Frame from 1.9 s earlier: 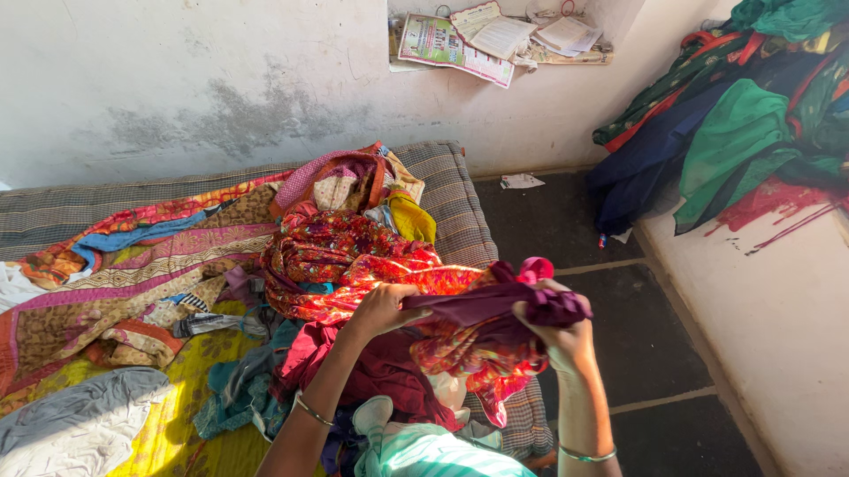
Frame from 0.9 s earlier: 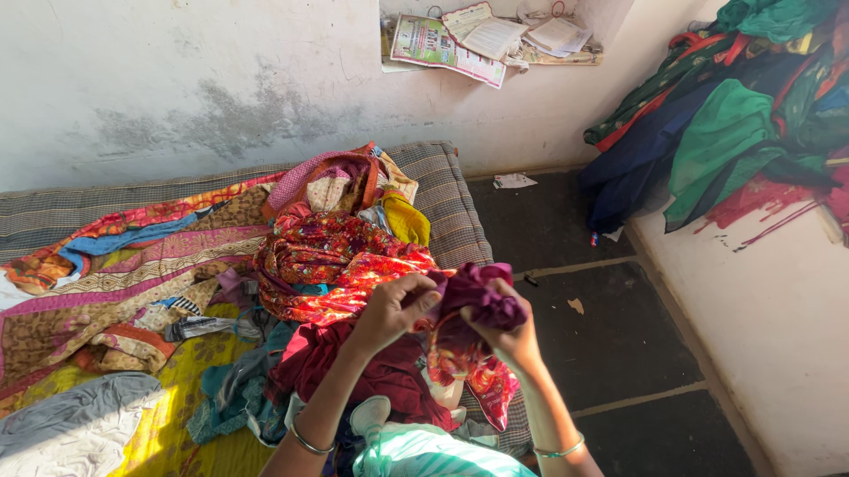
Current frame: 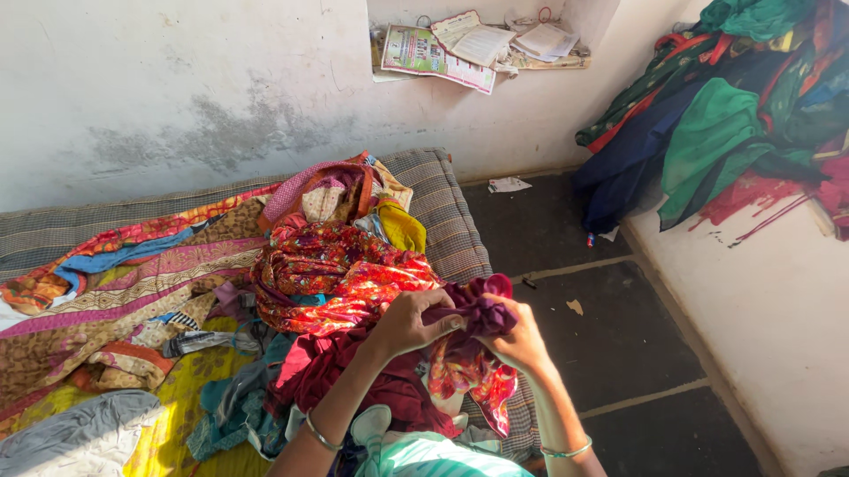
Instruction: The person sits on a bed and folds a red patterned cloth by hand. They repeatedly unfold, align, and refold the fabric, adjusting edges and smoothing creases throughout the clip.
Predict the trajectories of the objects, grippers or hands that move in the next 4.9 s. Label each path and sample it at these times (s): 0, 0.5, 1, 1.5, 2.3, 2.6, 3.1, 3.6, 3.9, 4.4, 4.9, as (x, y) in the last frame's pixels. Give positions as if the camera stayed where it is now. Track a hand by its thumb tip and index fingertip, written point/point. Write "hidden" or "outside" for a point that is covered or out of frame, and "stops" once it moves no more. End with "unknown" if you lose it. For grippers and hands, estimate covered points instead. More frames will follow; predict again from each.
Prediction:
red patterned cloth with purple border: (378, 285) (390, 286) (409, 290) (390, 282) (417, 311) (414, 316) (377, 295) (372, 292) (361, 287) (417, 305) (427, 311)
left hand: (461, 324)/(450, 313) (474, 330)/(457, 318) (454, 340)/(439, 340) (464, 326)/(457, 317) (356, 288)/(354, 288) (381, 283)/(384, 289) (448, 325)/(456, 310) (454, 305)/(454, 299) (419, 288)/(431, 272) (361, 283)/(365, 271) (417, 288)/(414, 286)
right hand: (470, 328)/(479, 302) (500, 327)/(512, 314) (517, 308)/(532, 303) (504, 322)/(519, 309) (527, 287)/(532, 285) (475, 309)/(486, 306) (452, 355)/(452, 302) (465, 332)/(468, 312) (478, 339)/(484, 320) (504, 327)/(514, 310) (483, 323)/(498, 307)

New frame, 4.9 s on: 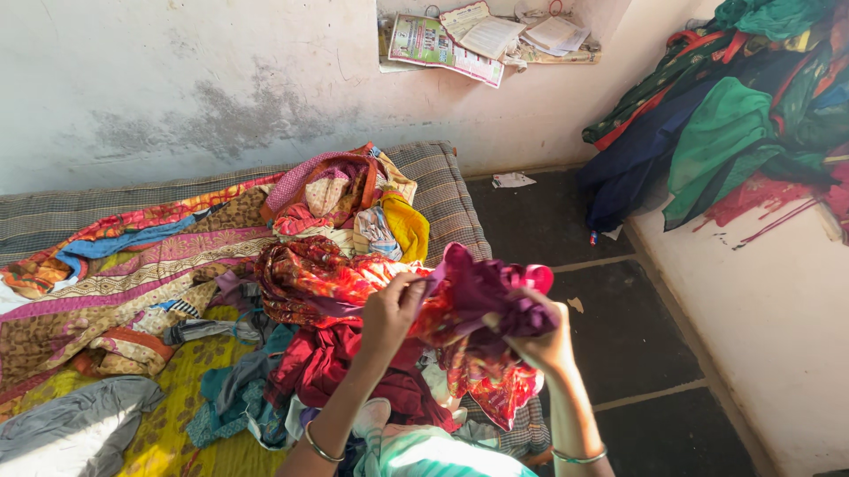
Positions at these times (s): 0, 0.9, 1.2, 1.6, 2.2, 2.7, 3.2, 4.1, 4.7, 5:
red patterned cloth with purple border: (431, 307) (441, 314) (425, 302) (440, 294) (368, 299) (370, 297) (441, 315) (430, 320) (365, 298) (372, 300)
left hand: (421, 283)/(418, 282) (445, 293)/(442, 285) (382, 259)/(378, 253) (360, 283)/(358, 280) (465, 311)/(468, 295) (473, 312)/(474, 307) (419, 297)/(411, 284) (392, 261)/(395, 272) (436, 286)/(432, 286) (462, 310)/(461, 304)
right hand: (487, 321)/(502, 304) (483, 311)/(489, 297) (500, 319)/(505, 305) (550, 284)/(569, 287) (474, 323)/(482, 308) (475, 324)/(473, 300) (519, 301)/(529, 283) (515, 302)/(530, 301) (461, 330)/(473, 315) (462, 336)/(472, 311)

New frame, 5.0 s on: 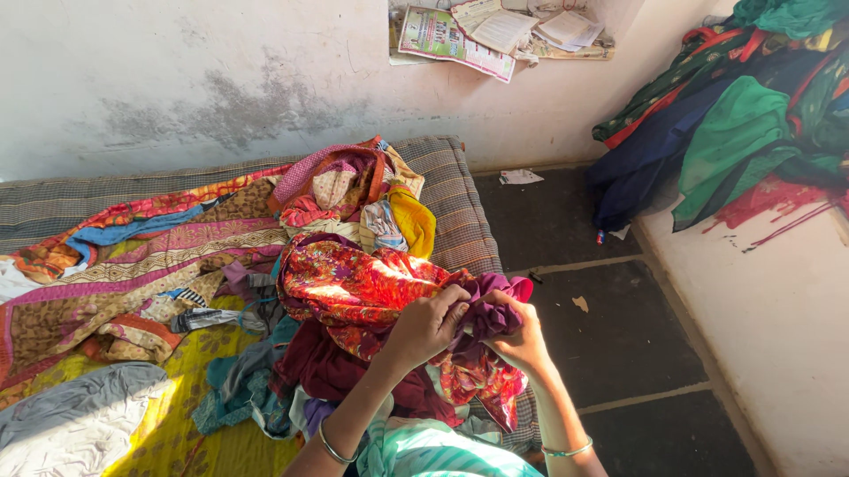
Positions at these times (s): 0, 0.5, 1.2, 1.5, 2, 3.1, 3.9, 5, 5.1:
red patterned cloth with purple border: (378, 294) (376, 294) (436, 302) (436, 301) (437, 305) (436, 311) (381, 294) (443, 309) (444, 315)
left hand: (468, 306)/(467, 300) (449, 310)/(454, 302) (365, 283)/(346, 275) (373, 282)/(360, 275) (396, 303)/(368, 304) (370, 252)/(370, 254) (468, 292)/(464, 291) (403, 296)/(405, 293) (412, 306)/(409, 302)
right hand: (468, 332)/(478, 308) (479, 322)/(486, 293) (544, 287)/(564, 269) (543, 287)/(557, 269) (540, 286)/(555, 270) (516, 304)/(530, 280) (472, 325)/(482, 292) (527, 291)/(536, 281) (528, 290)/(537, 283)

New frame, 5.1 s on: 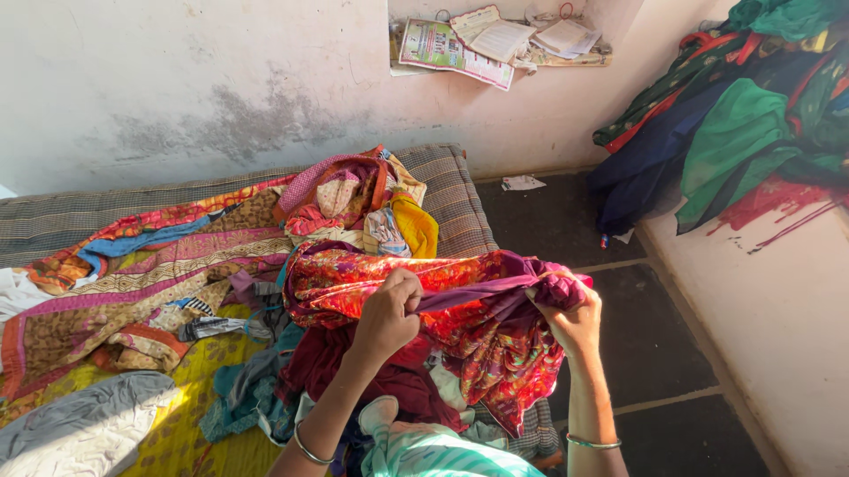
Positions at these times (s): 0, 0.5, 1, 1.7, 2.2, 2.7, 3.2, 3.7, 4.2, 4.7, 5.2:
red patterned cloth with purple border: (444, 315) (432, 291) (445, 310) (443, 299) (444, 305) (378, 301) (368, 295) (416, 316) (391, 265) (366, 285) (393, 284)
left hand: (413, 306)/(410, 303) (439, 343)/(429, 347) (390, 295)/(400, 292) (306, 274)/(315, 249) (360, 275)/(352, 274) (454, 313)/(453, 309) (425, 320)/(436, 302) (353, 312)/(358, 298) (328, 331)/(321, 326) (440, 314)/(428, 286) (470, 285)/(470, 288)
right hand: (528, 290)/(537, 283) (540, 290)/(552, 278) (543, 288)/(555, 276) (539, 288)/(549, 279) (543, 283)/(551, 283) (457, 342)/(464, 315) (467, 342)/(475, 308) (482, 311)/(475, 281) (384, 209)/(407, 172) (441, 259)/(443, 269) (490, 296)/(495, 279)

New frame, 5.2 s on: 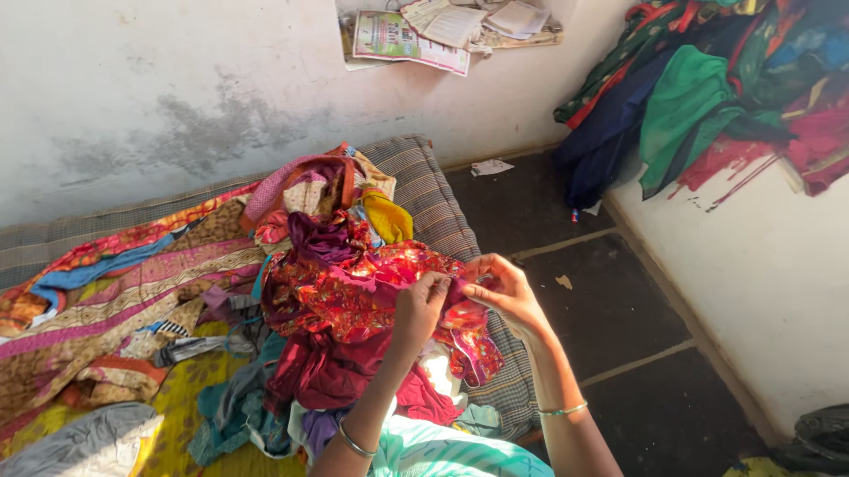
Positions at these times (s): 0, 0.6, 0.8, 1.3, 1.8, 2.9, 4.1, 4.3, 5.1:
red patterned cloth with purple border: (369, 289) (368, 289) (365, 290) (364, 282) (367, 299) (367, 285) (374, 293) (380, 293) (391, 293)
left hand: (446, 280)/(447, 283) (437, 275)/(443, 282) (431, 277)/(435, 283) (405, 292)/(410, 300) (449, 311)/(457, 310) (472, 303)/(481, 305) (477, 335)/(467, 324) (486, 361)/(475, 347) (445, 330)/(449, 328)
right hand: (466, 289)/(469, 271) (481, 277)/(480, 270) (477, 274)/(480, 267) (491, 252)/(503, 257) (458, 291)/(457, 288) (495, 338)/(493, 307) (522, 325)/(521, 315) (542, 343)/(543, 330) (580, 424)/(574, 393)

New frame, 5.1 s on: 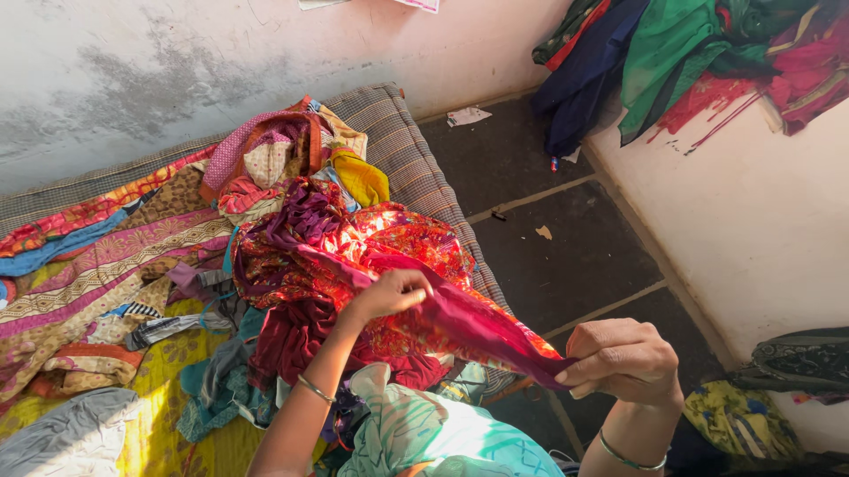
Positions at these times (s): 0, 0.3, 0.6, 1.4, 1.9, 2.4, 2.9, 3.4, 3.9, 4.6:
red patterned cloth with purple border: (365, 265) (373, 266) (376, 267) (390, 277) (352, 263) (343, 270) (354, 270) (384, 287) (388, 286) (338, 269)
left hand: (426, 297)/(430, 294) (428, 301)/(435, 295) (436, 287)/(446, 279) (401, 253)/(402, 245) (430, 279)/(436, 253) (480, 296)/(473, 279) (424, 272)/(423, 271) (395, 259)/(393, 258) (380, 276)/(371, 267) (433, 312)/(422, 304)
right hand: (570, 403)/(564, 370) (564, 404)/(557, 376) (559, 402)/(552, 377) (599, 329)/(600, 314) (543, 269)/(537, 262) (507, 279)/(499, 271) (554, 280)/(553, 270) (593, 258)/(599, 250) (652, 236)/(660, 234) (437, 311)/(428, 297)

